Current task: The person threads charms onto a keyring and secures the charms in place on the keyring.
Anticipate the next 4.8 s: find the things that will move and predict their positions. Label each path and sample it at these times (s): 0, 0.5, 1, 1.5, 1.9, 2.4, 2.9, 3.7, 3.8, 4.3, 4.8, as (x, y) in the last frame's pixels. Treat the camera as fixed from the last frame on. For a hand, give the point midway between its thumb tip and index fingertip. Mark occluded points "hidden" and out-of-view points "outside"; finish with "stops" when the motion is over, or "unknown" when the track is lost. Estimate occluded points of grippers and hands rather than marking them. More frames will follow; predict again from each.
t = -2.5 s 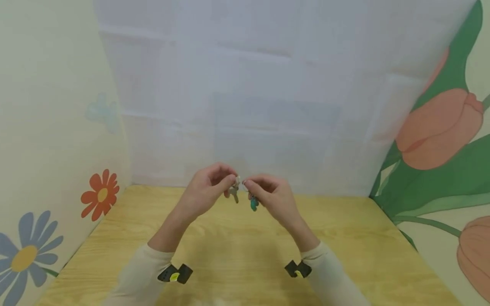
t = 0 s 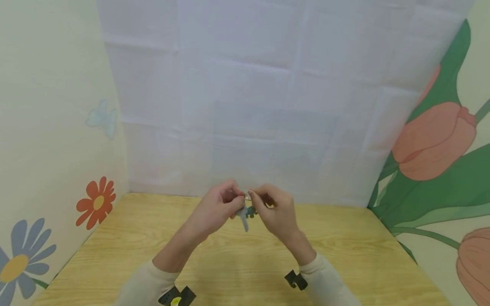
keyring with silver key and green charm: (247, 206) (249, 201) (250, 201) (252, 204) (257, 203) (253, 203) (249, 205) (256, 203) (256, 203) (254, 202) (256, 198)
left hand: (235, 199) (236, 188) (240, 195) (244, 201) (246, 204) (242, 200) (241, 204) (246, 206) (247, 207) (244, 205) (249, 208)
right hand: (242, 196) (244, 194) (244, 194) (247, 193) (251, 192) (248, 194) (244, 198) (254, 191) (254, 191) (251, 196) (256, 192)

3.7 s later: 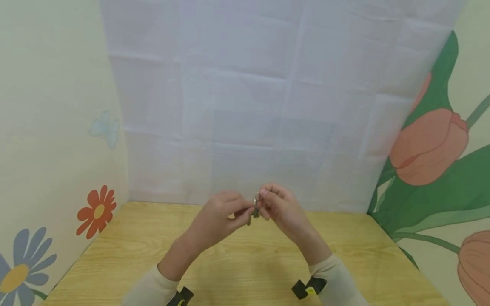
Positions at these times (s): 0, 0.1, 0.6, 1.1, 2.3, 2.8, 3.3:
keyring with silver key and green charm: (255, 207) (255, 207) (252, 207) (255, 203) (255, 197) (248, 202) (243, 228)
left hand: (245, 211) (246, 212) (243, 210) (248, 213) (243, 204) (229, 202) (219, 226)
right hand: (252, 196) (253, 196) (249, 201) (254, 196) (254, 189) (248, 202) (247, 225)

